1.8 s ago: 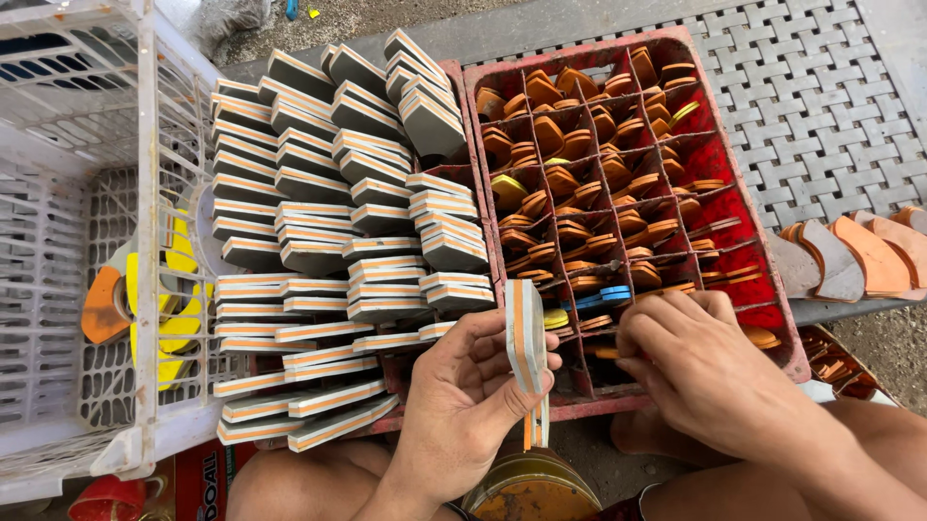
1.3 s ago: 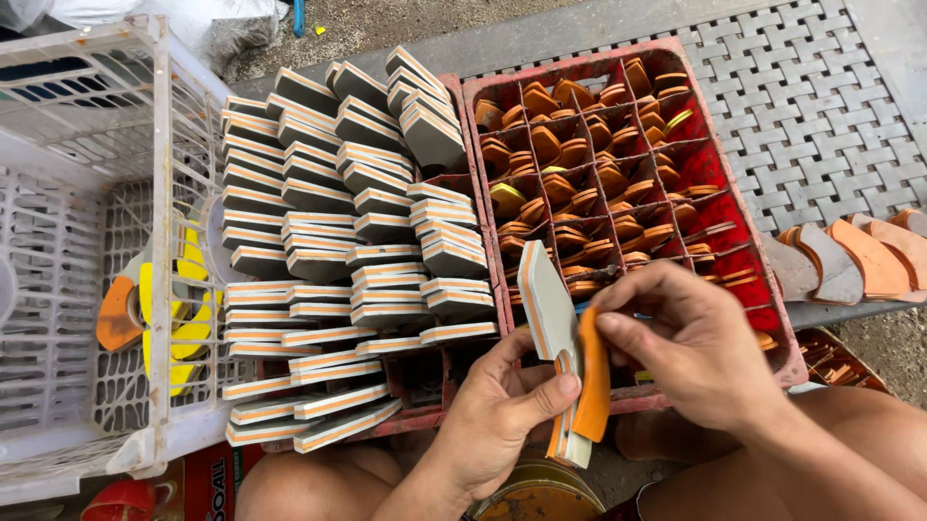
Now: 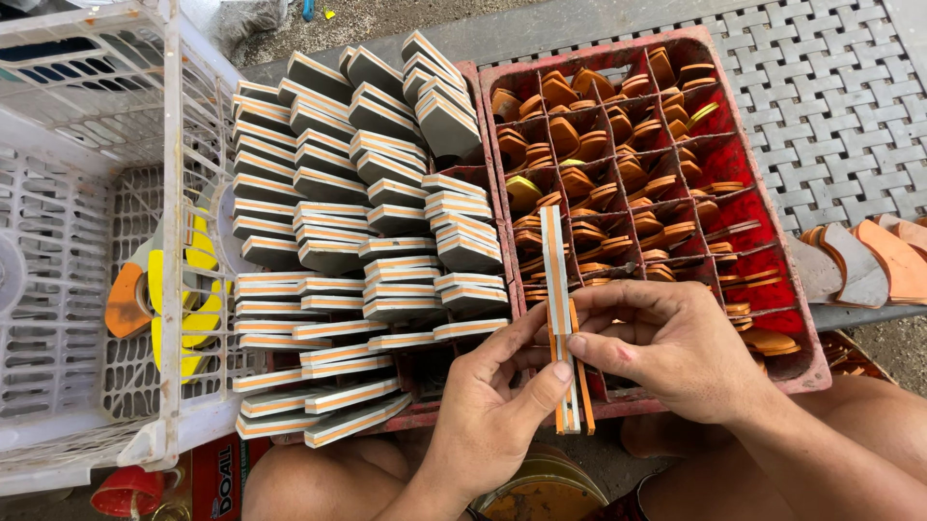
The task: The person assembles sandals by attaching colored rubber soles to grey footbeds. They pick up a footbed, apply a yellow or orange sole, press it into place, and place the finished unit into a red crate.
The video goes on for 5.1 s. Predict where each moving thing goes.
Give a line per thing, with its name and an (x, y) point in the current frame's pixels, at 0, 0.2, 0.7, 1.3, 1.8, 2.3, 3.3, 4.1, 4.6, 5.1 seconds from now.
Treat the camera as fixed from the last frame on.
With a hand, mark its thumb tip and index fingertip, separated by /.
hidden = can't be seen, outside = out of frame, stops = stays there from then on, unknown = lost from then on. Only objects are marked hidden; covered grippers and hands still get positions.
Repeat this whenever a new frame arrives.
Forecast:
grey layered footbed with orange stripe: (561, 311) (554, 309) (558, 308) (558, 310) (566, 314) (569, 334) (592, 273) (611, 272) (605, 270) (585, 290)
curved orange rubber sole piece: (582, 369) (579, 369) (579, 377) (575, 373) (578, 378) (587, 401) hidden hidden hidden (579, 353)
left hand: (567, 368)/(560, 305) (569, 367)/(565, 306) (569, 367)/(563, 307) (569, 363)/(554, 301) (573, 376)/(557, 300) (581, 405)/(553, 306) (605, 424)/(578, 343) (580, 400)/(569, 313) (582, 399)/(566, 316) (581, 392)/(548, 363)
right hand: (581, 341)/(569, 306) (580, 341)/(568, 307) (577, 341)/(561, 313) (573, 339)/(564, 302) (576, 347)/(565, 306) (596, 367)/(553, 342) (624, 320)/(616, 297) (638, 319)/(623, 296) (633, 315)/(634, 301) (607, 328)/(590, 281)

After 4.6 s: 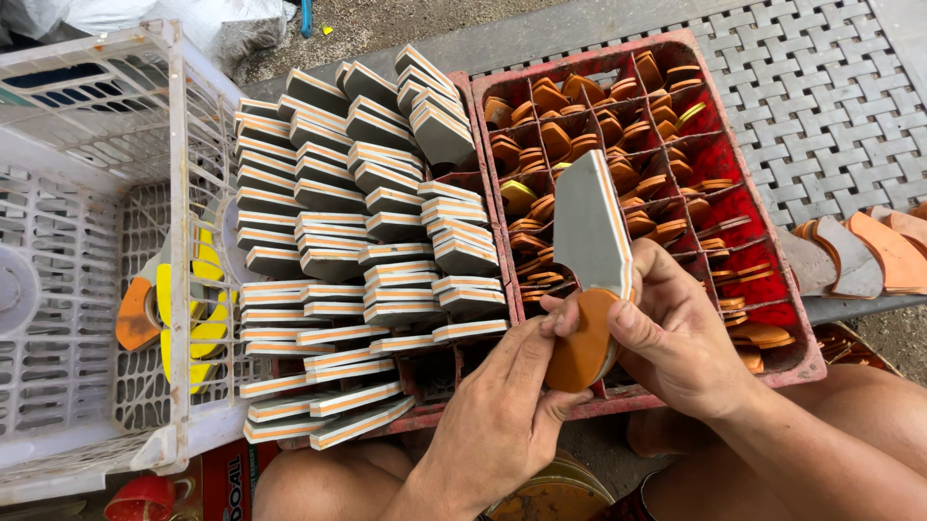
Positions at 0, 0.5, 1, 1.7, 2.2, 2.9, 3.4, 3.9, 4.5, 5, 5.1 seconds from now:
grey layered footbed with orange stripe: (594, 265) (579, 284) (673, 391) (598, 307) (578, 307) (651, 308) (617, 324) (572, 291) (74, 285) (173, 277) (173, 277)
curved orange rubber sole piece: hidden (573, 348) (616, 372) (597, 380) (588, 385) (661, 393) (653, 393) hidden hidden hidden hidden
left hand: (577, 392)/(558, 311) (576, 385)/(543, 359) (621, 443)/(621, 375) (580, 377)/(594, 368) (575, 372)/(603, 381) (604, 358)/(650, 369) (622, 319)/(647, 345) (482, 318)/(531, 317) (33, 303)/(18, 341) (361, 320)/(343, 306) (403, 339)/(388, 324)
right hand: (620, 306)/(623, 294) (598, 322)/(581, 277) (669, 374)/(608, 340) (557, 343)/(539, 314) (555, 337)/(539, 321) (749, 225)/(614, 300) (776, 291)/(608, 297) (776, 277)/(626, 222) (626, 300)/(634, 283) (662, 336)/(668, 319) (661, 334)/(678, 320)

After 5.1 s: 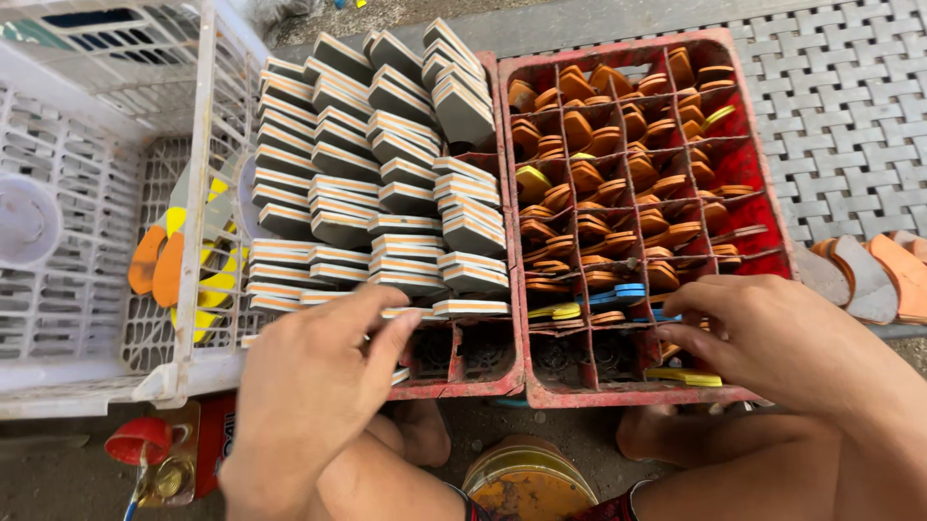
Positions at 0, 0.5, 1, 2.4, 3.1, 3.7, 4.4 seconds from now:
grey layered footbed with orange stripe: (394, 378) (344, 391) (300, 408) (591, 263) (603, 283) (603, 274) (537, 248)
curved orange sole piece with brown face: hidden hidden hidden hidden hidden (704, 325) (632, 316)
left hand: (403, 312)/(390, 296) (308, 413)/(293, 386) (250, 435)/(242, 401) (588, 336)/(597, 304) (598, 346)/(604, 313) (590, 331)/(612, 308) (563, 312)/(565, 274)
right hand: (663, 335)/(681, 322) (651, 329)/(666, 305) (656, 318)/(669, 302) (712, 365)/(685, 335) (730, 366)/(697, 338) (703, 274)/(684, 255) (640, 292)/(627, 275)

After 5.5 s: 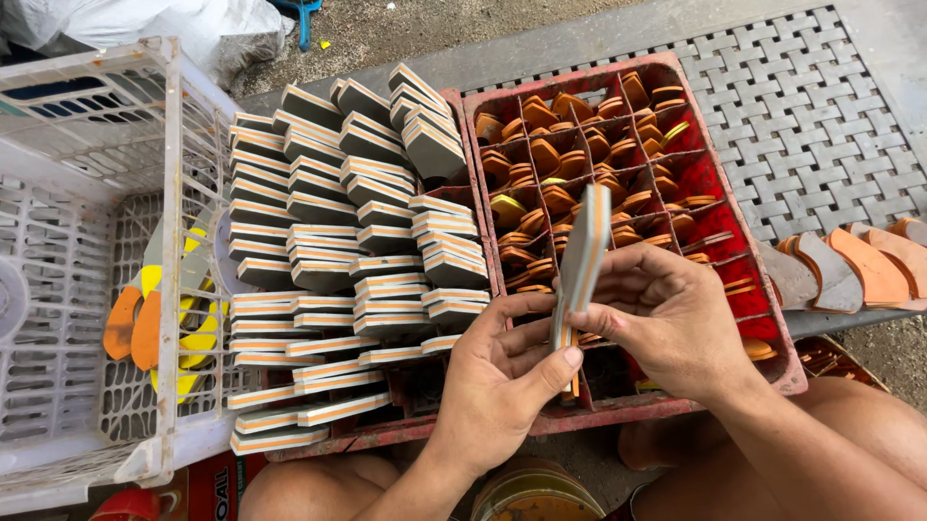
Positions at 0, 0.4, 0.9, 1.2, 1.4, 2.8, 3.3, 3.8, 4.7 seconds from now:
grey layered footbed with orange stripe: (578, 282) (543, 272) (547, 269) (544, 269) (545, 271) (571, 281) (559, 277) (551, 317) (623, 321)
curved orange sole piece with brown face: (574, 362) (559, 329) (563, 319) (562, 322) (562, 322) (585, 351) (579, 326) (563, 366) (613, 392)
left hand: (572, 353)/(556, 301) (556, 332)/(539, 297) (559, 334)/(543, 299) (559, 335)/(541, 300) (560, 336)/(544, 300) (567, 337)/(542, 311) (574, 348)/(549, 311) (539, 318)/(578, 364) (563, 311)/(611, 322)
right hand: (582, 308)/(584, 272) (569, 389)/(555, 256) (565, 397)/(554, 255) (566, 400)/(554, 259) (565, 402)/(558, 262) (580, 310)/(573, 285) (578, 307)/(576, 285) (631, 301)/(575, 288) (620, 351)/(590, 309)

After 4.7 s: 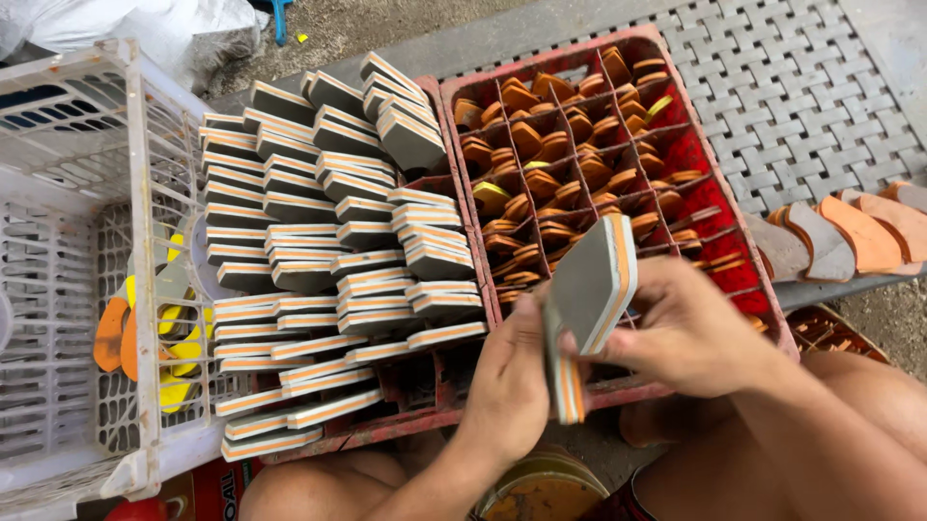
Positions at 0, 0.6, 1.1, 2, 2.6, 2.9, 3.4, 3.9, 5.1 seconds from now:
grey layered footbed with orange stripe: (584, 307) (800, 227) (587, 308) (584, 225) (579, 230) (577, 227) (578, 232) stops
curved orange sole piece with brown face: (578, 379) (756, 276) (611, 333) (578, 308) (568, 309) (567, 310) (571, 313) (573, 317) (578, 315)
left hand: (523, 301)/(576, 308) (665, 348)/(651, 341) (573, 276)/(546, 308) (544, 315)/(533, 259) (545, 311)/(529, 262) (544, 313)/(533, 266) (552, 313)/(543, 272) (558, 317)/(549, 278) (553, 315)/(549, 270)
right hand: (579, 338)/(551, 297) (768, 243)/(758, 202) (615, 324)/(587, 264) (568, 273)/(560, 251) (558, 275)/(552, 255) (557, 272)/(550, 258) (557, 277)/(550, 256) (559, 279)/(551, 256) (563, 278)/(557, 264)

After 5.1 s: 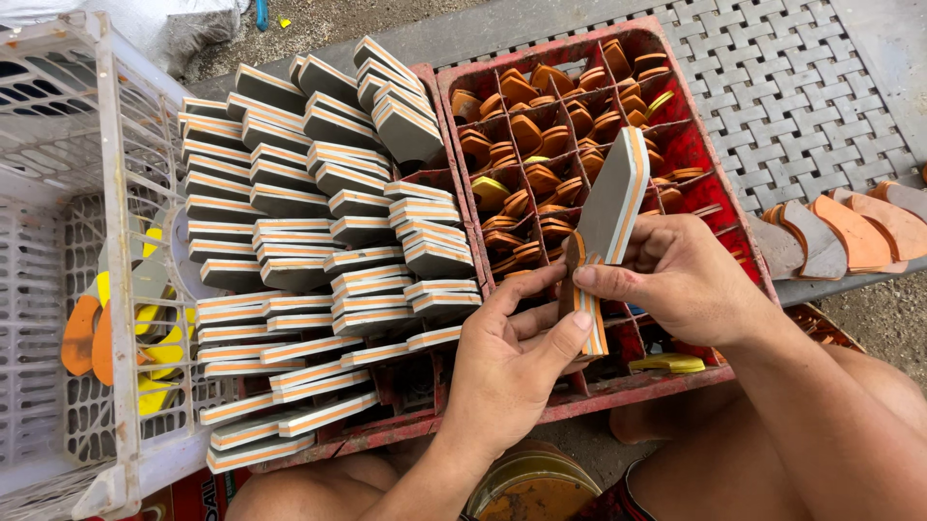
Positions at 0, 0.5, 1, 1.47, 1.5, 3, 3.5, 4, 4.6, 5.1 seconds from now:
grey layered footbed with orange stripe: (604, 232) (642, 223) (643, 216) (649, 234) (651, 234) (558, 349) (569, 313) (532, 287) (582, 277) (575, 272)
curved orange sole piece with brown face: (600, 316) (629, 319) (639, 315) (603, 303) (604, 302) (569, 396) (565, 376) (543, 349) (564, 338) (569, 348)
curved orange sole piece with grey face: (572, 282) (589, 295) (597, 300) (569, 302) (570, 302) (545, 390) (545, 362) (522, 340) (539, 303) (540, 305)
left hand: (578, 316)/(569, 268) (566, 312)/(563, 296) (591, 335)/(616, 331) (600, 332)/(596, 302) (599, 333)/(596, 302) (557, 315)/(576, 351) (523, 293)/(566, 330) (474, 277)/(541, 311) (538, 303)/(558, 271) (564, 339)/(569, 304)
right hand: (584, 277)/(575, 262) (610, 277)/(590, 248) (620, 267)/(585, 237) (600, 277)/(578, 252) (601, 276)/(579, 253) (620, 232)/(549, 312) (642, 188)/(552, 292) (577, 182)/(511, 247) (547, 289)/(532, 247) (541, 298)/(531, 264)

